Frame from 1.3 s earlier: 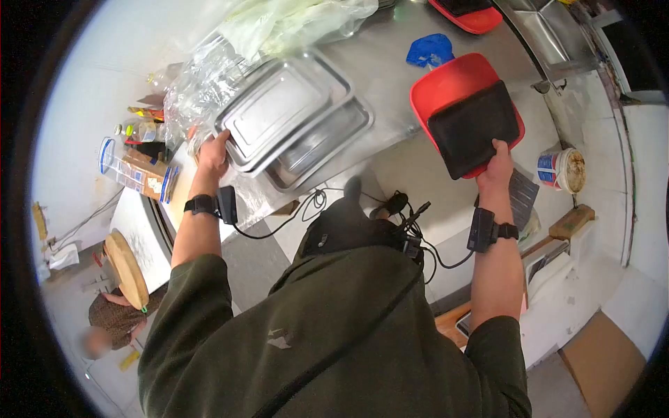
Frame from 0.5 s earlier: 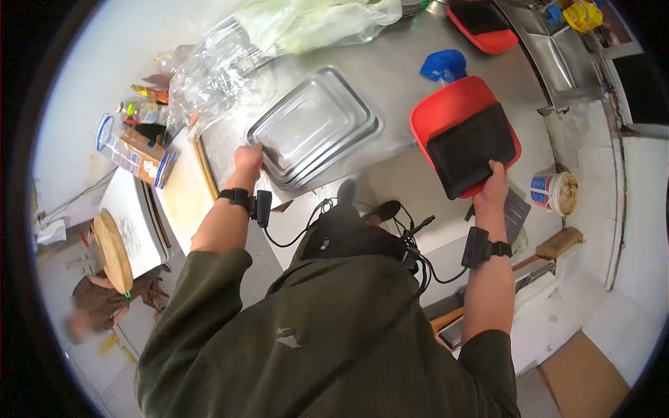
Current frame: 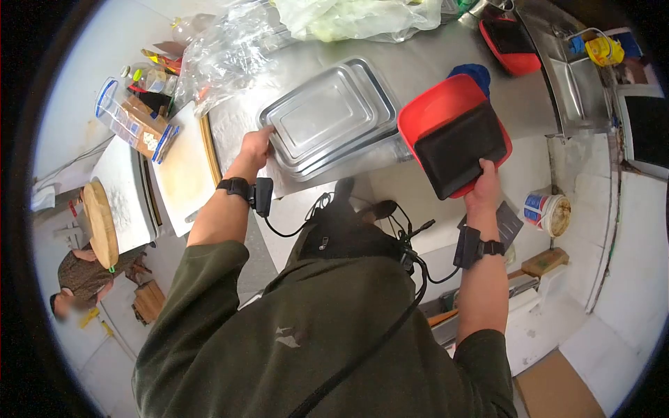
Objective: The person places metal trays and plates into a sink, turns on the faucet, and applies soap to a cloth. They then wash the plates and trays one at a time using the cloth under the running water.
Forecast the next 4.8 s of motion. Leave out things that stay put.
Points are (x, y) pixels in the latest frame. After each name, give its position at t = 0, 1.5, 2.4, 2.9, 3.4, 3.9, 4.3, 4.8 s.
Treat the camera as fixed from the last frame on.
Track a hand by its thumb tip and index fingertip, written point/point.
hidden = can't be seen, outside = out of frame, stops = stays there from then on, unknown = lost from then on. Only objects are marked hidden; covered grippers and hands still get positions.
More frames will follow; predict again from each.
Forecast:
stack of metal trays: (324, 117) (524, 171) (590, 144) (587, 104) (567, 96) (553, 94) stops
red square plate: (450, 123) (564, 155) (604, 125) (590, 89) (564, 84) (552, 83) (551, 84) (558, 85)
black rectangular plate: (461, 149) (565, 178) (612, 146) (599, 96) (574, 87) (563, 89) (561, 89) (567, 89)
left hand: (272, 126)/(275, 134) (537, 153)/(534, 145) (593, 131)/(584, 122) (573, 111)/(564, 110) (574, 126)/(566, 128) (574, 134)/(568, 137) (575, 142)/(569, 145) (567, 131)/(561, 134)
right hand: (482, 159)/(483, 148) (573, 199)/(574, 190) (618, 151)/(614, 145) (605, 95)/(600, 91) (578, 83)/(575, 80) (568, 86)/(564, 84) (566, 87)/(564, 91) (596, 94)/(591, 95)

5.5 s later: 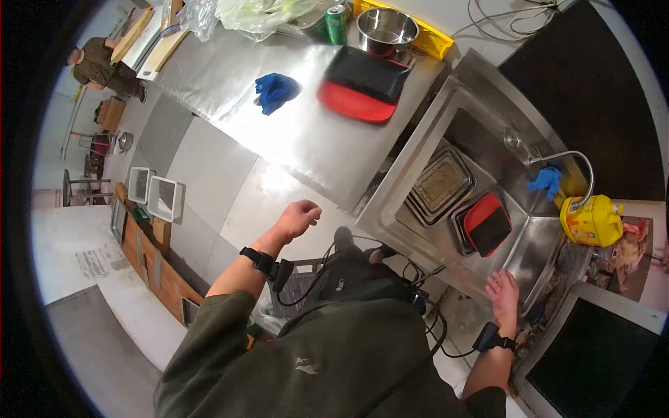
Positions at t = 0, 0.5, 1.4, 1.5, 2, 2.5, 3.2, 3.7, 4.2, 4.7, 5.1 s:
round metal drain stopper: (513, 139) (513, 139) (513, 139) (513, 139) (513, 139) (513, 139) (508, 157) (509, 243) (497, 252) stops
left hand: (319, 210)/(318, 212) (324, 203)/(323, 204) (407, 231)/(399, 230) (415, 233)/(407, 233) (389, 221)/(383, 219) (383, 215)/(378, 214) (438, 209)/(428, 208) (461, 226)/(453, 222) (461, 223)/(457, 223) (475, 213)/(472, 201) (471, 215)/(464, 209)
right hand: (505, 272)/(501, 270) (501, 275)/(499, 271) (558, 297)/(559, 287) (567, 297)/(567, 285) (548, 282)/(551, 270) (531, 187)/(535, 171) (507, 166)/(514, 152) (504, 250)/(508, 239) (496, 260)/(503, 250) (489, 255)/(500, 243) (496, 251)/(496, 246)

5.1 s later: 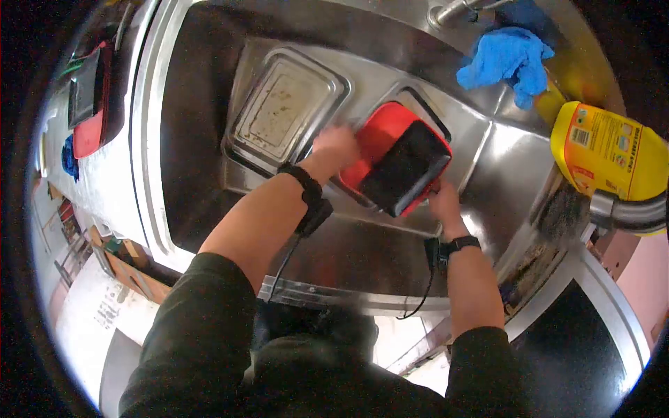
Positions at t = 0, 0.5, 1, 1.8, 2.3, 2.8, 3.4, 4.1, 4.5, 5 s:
stack of metal trays: (395, 146) (406, 136) (404, 145) (395, 151) (391, 153) (391, 133) (391, 145) (380, 156) stops
red square plate: (391, 148) (394, 164) (382, 178) (381, 178) (379, 177) (377, 162) (380, 154) (376, 157) stops
black rectangular plate: (405, 168) (409, 187) (388, 200) (388, 204) (385, 201) (385, 189) (384, 182) stops
round metal drain stopper: (433, 190) (432, 203) (473, 130) (355, 135) (351, 133) hidden hidden hidden hidden hidden
left hand: (351, 150)/(342, 139) (370, 161)/(364, 150) (365, 166)/(366, 152) (368, 167)/(371, 152) (367, 164)/(369, 147) (358, 148)/(360, 134) (329, 154)/(324, 147) (293, 195)/(287, 188) (285, 214)/(280, 204) (288, 210)/(285, 199)
right hand: (432, 190)/(433, 178) (444, 198)/(446, 194) (485, 142)/(495, 133) (373, 132)/(373, 135) (363, 132)/(363, 136) (407, 119)/(417, 101) (551, 79)/(561, 60) (516, 77)/(519, 56) (543, 60)/(534, 12) (537, 49)/(521, 11)

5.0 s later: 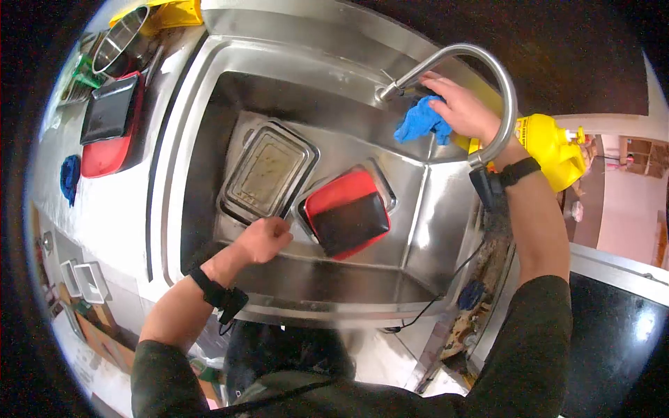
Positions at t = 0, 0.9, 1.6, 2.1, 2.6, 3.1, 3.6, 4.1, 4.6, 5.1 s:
light blue cloth: (424, 121) (424, 121) (424, 121) (424, 121) (417, 120) (423, 159) (400, 175) (367, 173) (371, 180) (372, 185)
left hand: (290, 236)/(285, 232) (307, 236)/(301, 230) (305, 237)/(299, 232) (290, 230)/(286, 227) (287, 222)/(281, 220) (288, 240)/(283, 236) (298, 257)/(294, 249) (307, 261)/(303, 252) (374, 218)/(372, 188) (345, 174)/(349, 173)
right hand: (436, 101)/(426, 82) (467, 97)/(481, 48) (424, 85)/(417, 80) (425, 100)/(418, 93) (428, 114)/(431, 93) (434, 153)/(440, 147) (414, 173)/(411, 168) (382, 157)/(373, 159) (377, 180)/(363, 180) (414, 173)/(406, 172)

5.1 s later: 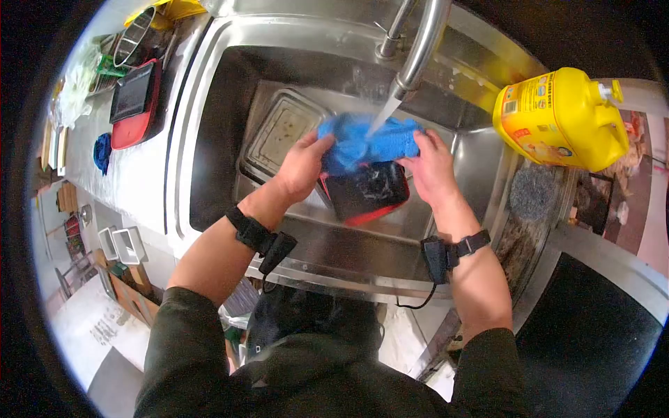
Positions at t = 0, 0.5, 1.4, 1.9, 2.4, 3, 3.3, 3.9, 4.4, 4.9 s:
light blue cloth: (368, 142) (375, 166) (401, 211) (470, 187) (513, 161) (545, 122) (569, 125) (562, 128) (546, 132) (409, 211)
left hand: (333, 130)/(343, 130) (358, 172)/(368, 155) (399, 196)/(410, 201) (468, 173)/(498, 176) (512, 125)/(536, 144) (530, 77)/(559, 100) (554, 74)/(581, 99) (547, 74)/(572, 98) (534, 80)/(561, 108) (395, 184)/(410, 191)
right hand: (417, 130)/(409, 130) (400, 154)/(399, 146) (447, 188)/(450, 173) (624, 139)/(623, 121) (608, 124)/(622, 88) (615, 135)/(626, 94) (619, 134)/(626, 92) (623, 129)/(621, 89) (623, 156)/(635, 131) (429, 191)/(423, 178)

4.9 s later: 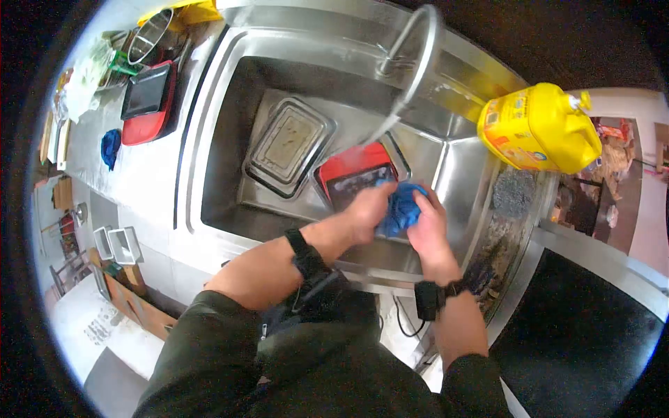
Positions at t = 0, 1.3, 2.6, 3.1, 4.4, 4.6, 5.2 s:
black rectangular plate: (358, 188) (358, 188) (353, 189) (355, 186) (361, 172) (363, 179) (366, 161)
light blue cloth: (402, 208) (379, 172) (367, 181) (359, 169) (361, 150) (373, 161) (349, 148)
left hand: (391, 184)/(403, 191) (361, 164)/(371, 173) (347, 193)/(342, 196) (339, 186)/(332, 190) (347, 181)/(337, 193) (344, 183)/(336, 191) (334, 148)/(337, 150)
right hand: (420, 191)/(415, 180) (383, 159)/(380, 155) (375, 181)/(386, 172) (359, 182)/(362, 167) (362, 160)/(366, 148) (380, 165)/(393, 152) (356, 173)/(356, 163)

